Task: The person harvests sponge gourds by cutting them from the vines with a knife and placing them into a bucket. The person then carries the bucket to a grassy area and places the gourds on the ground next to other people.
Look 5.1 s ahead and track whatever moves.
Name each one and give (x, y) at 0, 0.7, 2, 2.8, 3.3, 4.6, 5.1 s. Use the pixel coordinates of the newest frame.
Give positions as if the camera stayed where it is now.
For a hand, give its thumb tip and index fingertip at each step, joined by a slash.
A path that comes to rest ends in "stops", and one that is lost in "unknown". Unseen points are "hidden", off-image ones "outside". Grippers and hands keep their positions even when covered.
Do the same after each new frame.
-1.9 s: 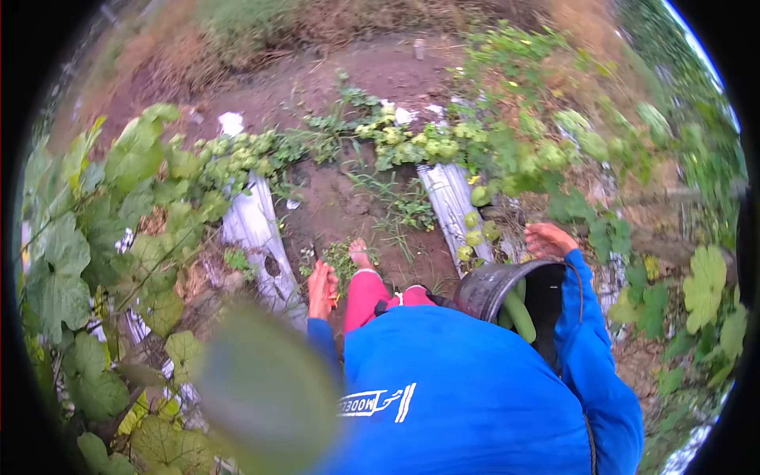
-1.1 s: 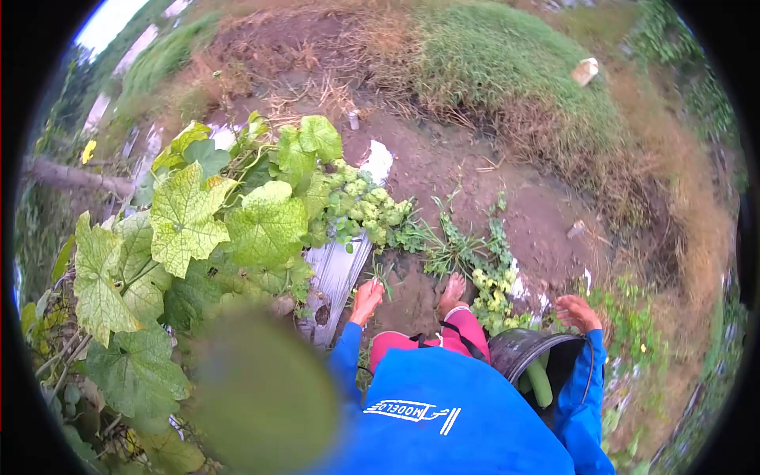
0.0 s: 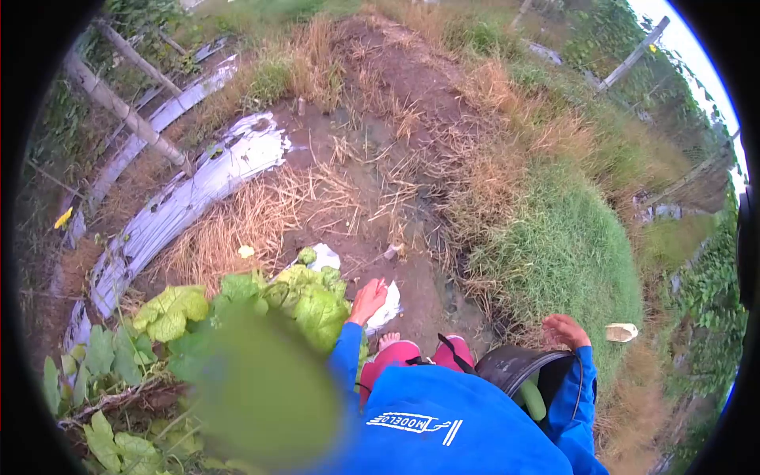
small red-handled knife: (380, 283) hidden (355, 88) hidden hidden hidden hidden
black bucket with gourds: (525, 380) (566, 234) (489, 107) (425, 58) (401, 30) (329, 10) hidden
left hand: (385, 288)/(378, 289) (411, 236)/(410, 240) (360, 87)/(361, 92) (284, 66)/(284, 69) (311, 68)/(312, 72) (275, 59)/(277, 61) (265, 63)/(267, 64)
right hand: (550, 320)/(545, 322) (560, 192)/(558, 196) (486, 77)/(484, 83) (410, 42)/(409, 49) (373, 29)/(372, 34) (321, 5)/(321, 9) (302, 6)/(303, 10)

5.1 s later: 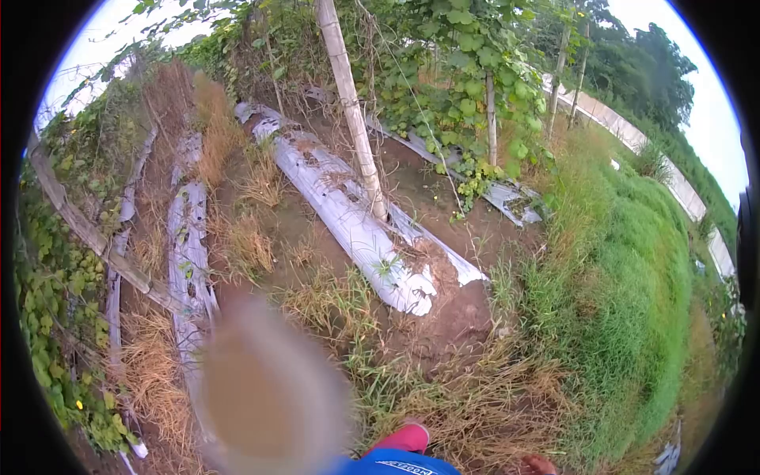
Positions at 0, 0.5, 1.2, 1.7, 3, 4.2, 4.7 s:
small red-handled knife: hidden (425, 340) (450, 348) (466, 354) (561, 239) hidden hidden
black bucket with gourds: hidden hidden hidden (578, 439) (634, 331) (654, 260) (648, 245)
left hand: (338, 416)/(336, 421) (428, 347)/(424, 354) (380, 410)/(378, 414) (471, 356)/(466, 356) (565, 242)/(562, 246) (599, 202)/(597, 204) (554, 162)/(551, 162)
right hand: (532, 455)/(527, 451) (551, 437)/(546, 436) (554, 440)/(546, 439) (589, 408)/(582, 410) (643, 309)/(638, 315) (656, 249)/(653, 253) (655, 236)/(652, 242)

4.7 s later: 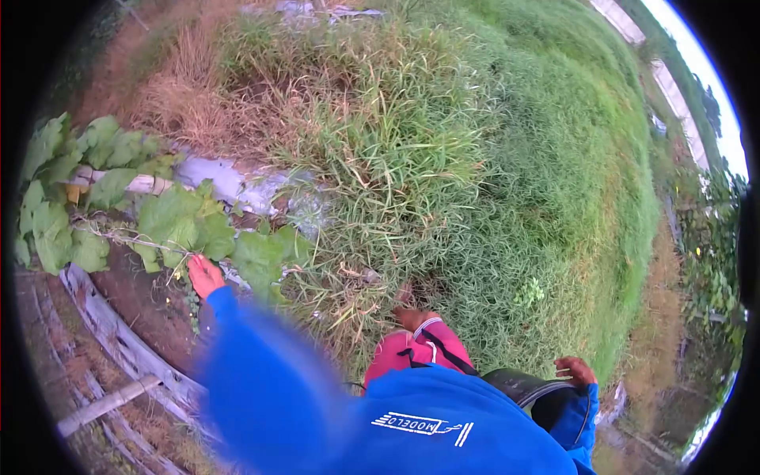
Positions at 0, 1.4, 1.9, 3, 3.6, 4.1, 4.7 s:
small red-handled knife: hidden hidden (222, 193) (124, 100) hidden hidden hidden
black bucket with gourds: (532, 398) (437, 12) outside outside outside outside (120, 20)
left hand: (201, 256)/(197, 258) (206, 257)/(217, 269) (221, 183)/(228, 194) (125, 97)/(129, 97) (113, 92)/(115, 92) (100, 95)/(102, 95) (75, 93)/(77, 93)
right hand: (570, 364)/(561, 361) outside outside outside (156, 7)/(159, 9) (128, 19)/(129, 23) (107, 37)/(110, 39)

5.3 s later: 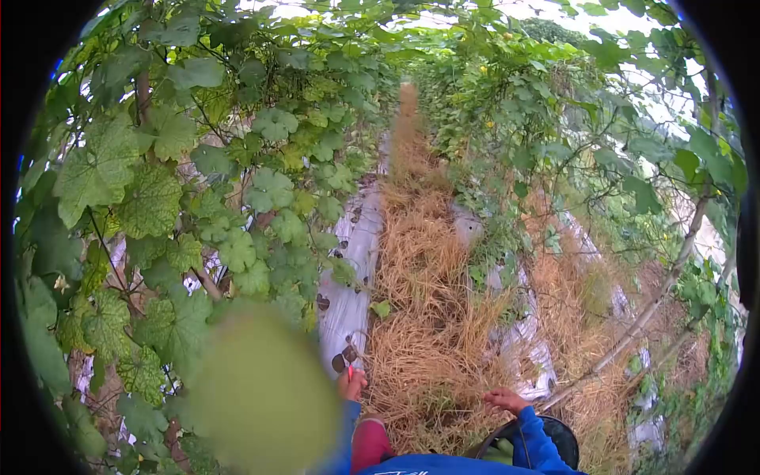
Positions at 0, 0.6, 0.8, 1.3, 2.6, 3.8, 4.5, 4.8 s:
small red-handled knife: (350, 370) (341, 173) (352, 122) (384, 25) (376, 29) hidden hidden hidden
black bucket with gourds: (522, 445) (481, 267) (471, 209) hidden (436, 119) (423, 117) (426, 118) (434, 127)
left hand: (358, 371)/(363, 377) (347, 168)/(349, 171) (358, 118)/(359, 123) (390, 27)/(386, 33) (393, 16)/(390, 14) (390, 31)/(388, 29) stops
right hand: (489, 397)/(484, 398) (444, 168)/(442, 166) (433, 118)/(430, 112) (413, 55)/(412, 47) (406, 33)/(408, 27) (403, 77)/(396, 67) (401, 42)/(394, 48) (398, 73)/(399, 74)

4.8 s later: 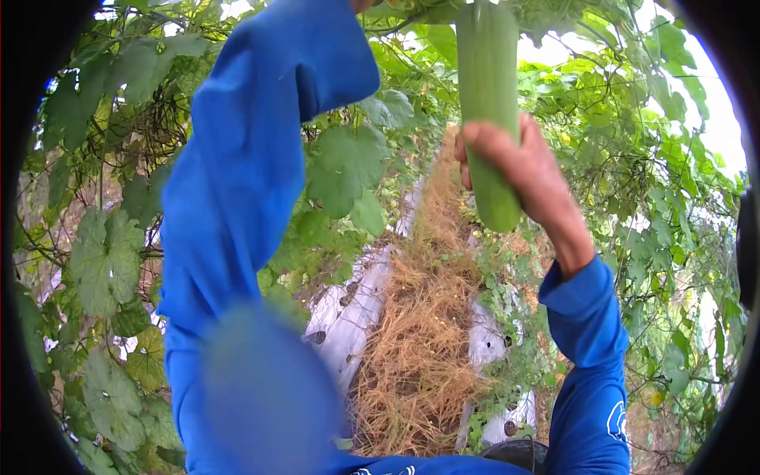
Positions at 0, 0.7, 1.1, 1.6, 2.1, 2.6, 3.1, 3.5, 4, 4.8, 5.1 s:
small red-handled knife: hidden (450, 58) (466, 53) (393, 298) (352, 412) (337, 452) (331, 430) (325, 451) hidden hidden hidden
black bucket with gourds: (517, 456) (528, 433) (517, 421) (540, 395) (527, 427) (517, 459) (501, 469) (512, 449) (526, 403) (526, 321) (523, 299)
green sponge gourd: (489, 113) (474, 136) (463, 135) (521, 202) (516, 338) (544, 446) outside (489, 473) hidden hidden hidden
left hand: outside (437, 65)/(405, 66) (459, 60)/(420, 55) (354, 47)/(330, 48) (332, 368)/(327, 376) (345, 456)/(344, 461) (340, 437)/(340, 439) (336, 457)/(336, 460) (352, 428)/(352, 433) (394, 316)/(394, 318) (386, 323)/(386, 326)
right hand: (465, 137)/(466, 137) (458, 164)/(448, 154) (448, 158)/(433, 152) (550, 238)/(502, 242) (523, 336)/(511, 350) (546, 451)/(536, 455) outside (508, 469)/(504, 469) (543, 363)/(542, 365) (520, 298)/(516, 307) (515, 282)/(513, 288)

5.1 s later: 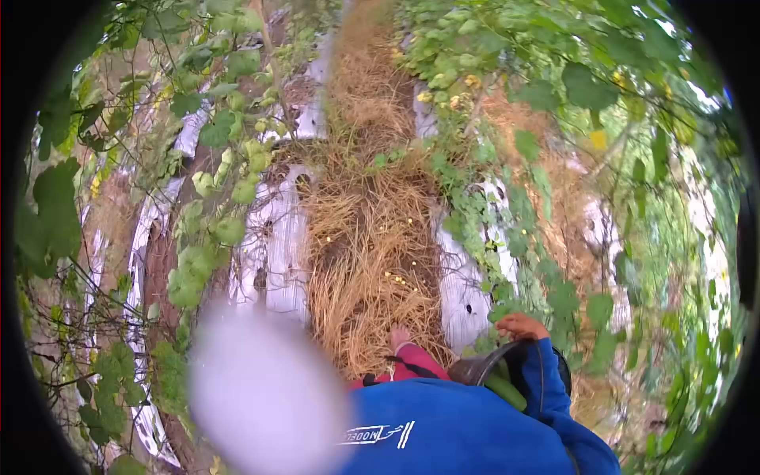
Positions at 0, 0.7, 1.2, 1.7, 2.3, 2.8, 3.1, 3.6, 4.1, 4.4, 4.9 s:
small red-handled knife: hidden hidden (329, 134) hidden hidden hidden hidden hidden (331, 28) outside hidden
black bucket with gourds: (513, 374) (500, 237) (468, 122) (446, 81) (429, 54) (413, 31) (403, 26) (390, 6) (388, 4) outside outside
left hand: (307, 383)/(309, 387) (315, 290)/(318, 294) (333, 134)/(334, 140) (331, 138)/(333, 141) (350, 93)/(349, 98) (324, 66)/(323, 69) (329, 51)/(328, 54) (325, 47)/(325, 50) (332, 27)/(333, 29) outside outside
right hand: (503, 324)/(498, 326) (471, 195)/(467, 202) (451, 94)/(450, 104) (426, 67)/(424, 74) (411, 48)/(409, 54) (405, 25)/(405, 31) (393, 23)/(393, 28) (381, 3)/(381, 8) (381, 3)/(381, 7) outside outside

